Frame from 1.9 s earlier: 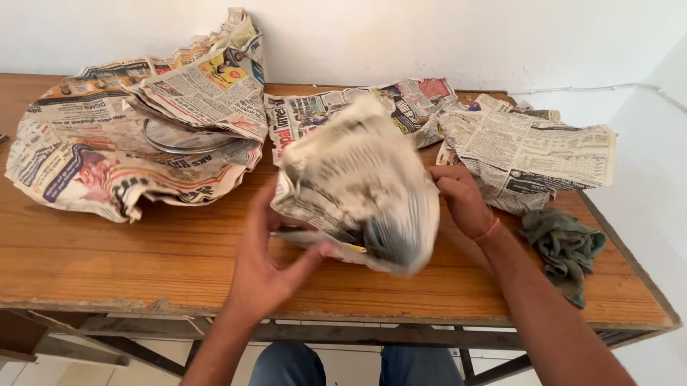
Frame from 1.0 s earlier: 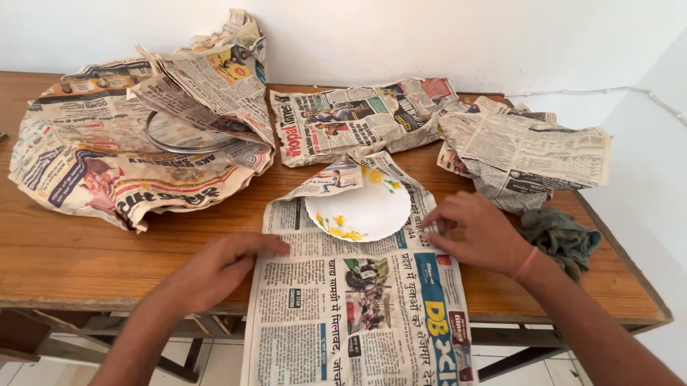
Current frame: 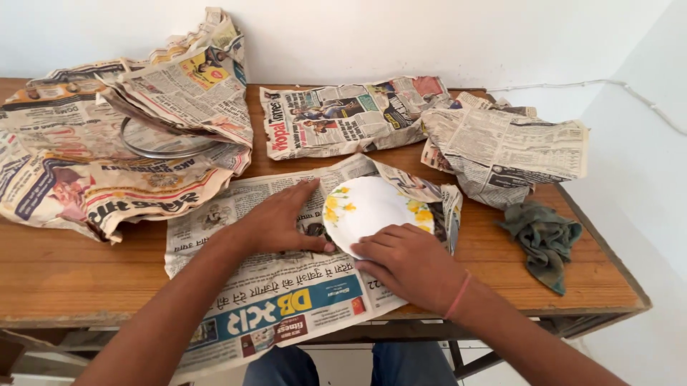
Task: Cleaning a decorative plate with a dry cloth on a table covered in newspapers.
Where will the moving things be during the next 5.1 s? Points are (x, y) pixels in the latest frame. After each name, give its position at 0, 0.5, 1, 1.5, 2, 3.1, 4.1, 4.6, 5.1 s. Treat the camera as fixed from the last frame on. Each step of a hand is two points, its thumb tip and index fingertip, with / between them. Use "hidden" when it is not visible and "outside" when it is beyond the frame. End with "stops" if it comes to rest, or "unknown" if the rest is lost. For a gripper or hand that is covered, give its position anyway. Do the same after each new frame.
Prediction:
white plate with yellow flowers: (378, 218) (366, 217) (363, 214) (330, 218) (332, 215) (353, 221) (349, 211) (353, 212) (355, 213)
dark green cloth: (541, 240) (541, 240) (541, 240) (541, 240) (541, 240) (450, 203) (355, 204) (354, 183) (351, 203)
newspaper sheet with blue DB masthead: (306, 257) (325, 252) (329, 240) (329, 240) (330, 239) (336, 234) stops
left hand: (327, 250)/(311, 181) (322, 245)/(294, 185) (319, 267)/(298, 181) (318, 248)/(298, 178) (353, 264)/(342, 223) (310, 209)/(301, 196) (311, 188)/(304, 191) stops
right hand: (359, 269)/(358, 251) (416, 211)/(406, 192) (400, 225)/(401, 196) (399, 219)/(391, 191) (411, 232)/(411, 214) (457, 217)/(445, 188) (351, 220)/(347, 199) (356, 194)/(359, 180) (349, 224)/(348, 205)

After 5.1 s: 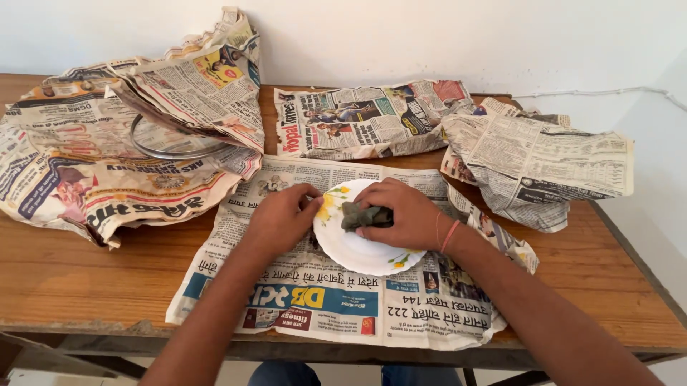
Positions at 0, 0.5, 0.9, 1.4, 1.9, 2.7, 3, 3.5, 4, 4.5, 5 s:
white plate with yellow flowers: (368, 227) (372, 221) (372, 221) (372, 221) (372, 221) (380, 212) stops
dark green cloth: (365, 217) (370, 201) (370, 202) (368, 201) (377, 205) (383, 187) (365, 208) (369, 184) (389, 198) (357, 191) (392, 226)
large crumpled newspaper bundle with steel plate: (133, 139) (130, 141) (139, 114) (152, 99) (138, 119) stops
left hand: (320, 203)/(318, 198) (267, 186)/(259, 154) (215, 157)/(222, 136) (184, 147)/(190, 136) (340, 189)/(328, 165) (366, 244)/(348, 169) (367, 247)/(348, 168) (369, 249)/(347, 169) (339, 202)/(328, 160) (334, 192)/(331, 178) (335, 189)/(333, 177)
right hand: (361, 238)/(362, 218) (369, 220)/(371, 198) (368, 221)/(368, 199) (367, 220)/(368, 199) (385, 222)/(367, 203) (390, 200)/(380, 185) (376, 218)/(363, 200) (389, 197)/(377, 179) (392, 217)/(395, 201) (363, 206)/(355, 188) (399, 249)/(397, 235)

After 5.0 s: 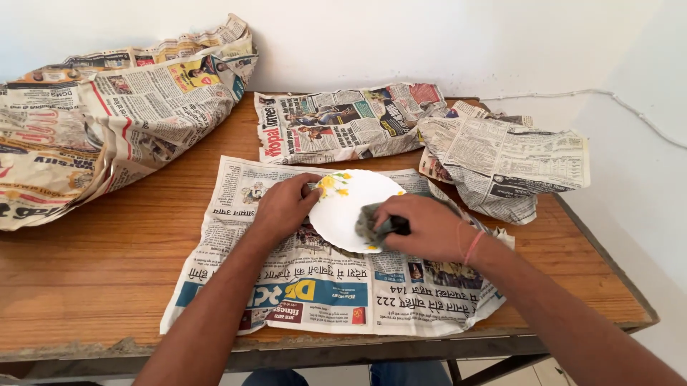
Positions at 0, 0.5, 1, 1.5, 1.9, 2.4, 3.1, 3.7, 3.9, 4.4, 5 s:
dark green cloth: (377, 224) (364, 179) (342, 214) (377, 193) (337, 189) (356, 226) (354, 183) (346, 227) (369, 224) (355, 180) (352, 229)
right hand: (384, 246)/(381, 233) (373, 196)/(363, 182) (353, 229)/(342, 217) (387, 212)/(379, 196) (343, 202)/(335, 187) (367, 246)/(358, 232) (364, 200)/(354, 187) (358, 245)/(349, 233) (379, 245)/(370, 232) (360, 197)/(352, 181) (363, 248)/(355, 235)

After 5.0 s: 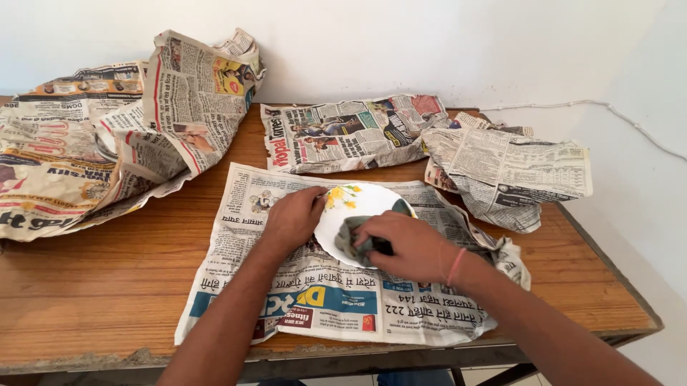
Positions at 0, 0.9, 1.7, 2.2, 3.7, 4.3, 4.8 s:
white plate with yellow flowers: (364, 223) (362, 200) (351, 218) (347, 222) (344, 222) (350, 219) (349, 217)
dark green cloth: (360, 239) (404, 171) (323, 248) (357, 188) (348, 193) (361, 205) (359, 203)
left hand: (323, 198)/(322, 191) (314, 172)/(309, 174) (316, 187)/(325, 188) (310, 188)/(318, 189) (308, 176)/(323, 188) (336, 194)/(329, 187) (335, 193)/(332, 186)
right hand: (371, 258)/(363, 246) (395, 191)/(398, 166) (338, 271)/(327, 260) (353, 192)/(362, 176) (344, 203)/(352, 182) unknown

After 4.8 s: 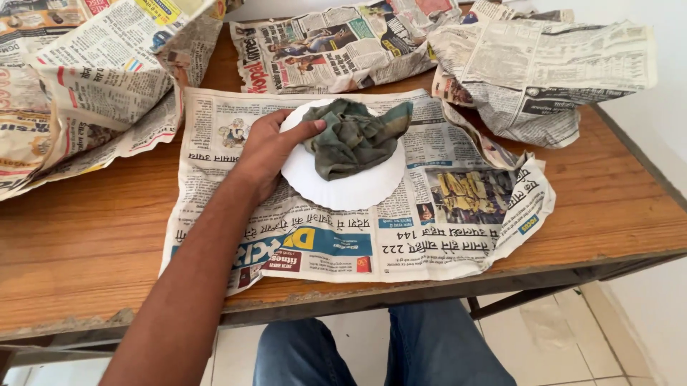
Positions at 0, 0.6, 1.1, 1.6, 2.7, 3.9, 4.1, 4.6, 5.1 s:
white plate with yellow flowers: (343, 155) (345, 160) (338, 159) (333, 158) (334, 162) (344, 139) (335, 145) (336, 164) (336, 156)
dark green cloth: (353, 136) (354, 140) (349, 138) (345, 140) (319, 149) (300, 184) (312, 201) (294, 131) (375, 142)
left hand: (321, 126)/(320, 119) (320, 128)/(318, 121) (313, 128)/(312, 122) (312, 130)/(310, 124) (282, 115)/(302, 125) (257, 87)/(321, 117) (278, 108)/(313, 119) (277, 100)/(318, 116) (280, 105)/(316, 120)
right hand: (562, 164)/(557, 119) (568, 185)/(564, 134) unknown

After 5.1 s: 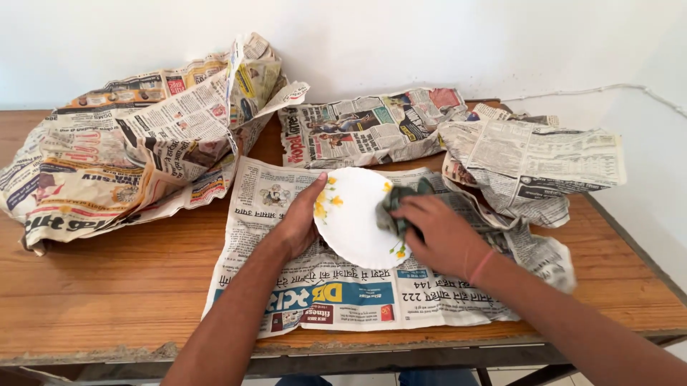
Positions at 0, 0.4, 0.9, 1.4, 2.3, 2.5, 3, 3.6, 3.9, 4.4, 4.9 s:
dark green cloth: (398, 209) (349, 233) (373, 186) (381, 184) (376, 203) (374, 222) (343, 205) (369, 183) (349, 212) (378, 186) (357, 187)
right hand: (411, 233)/(398, 213) (340, 260)/(339, 235) (372, 205)/(363, 185) (386, 199)/(380, 172) (373, 219)/(380, 195) (373, 241)/(372, 219) (369, 220)/(336, 201) (381, 202)/(371, 178) (370, 229)/(343, 210) (396, 201)/(384, 188) (383, 198)/(362, 181)

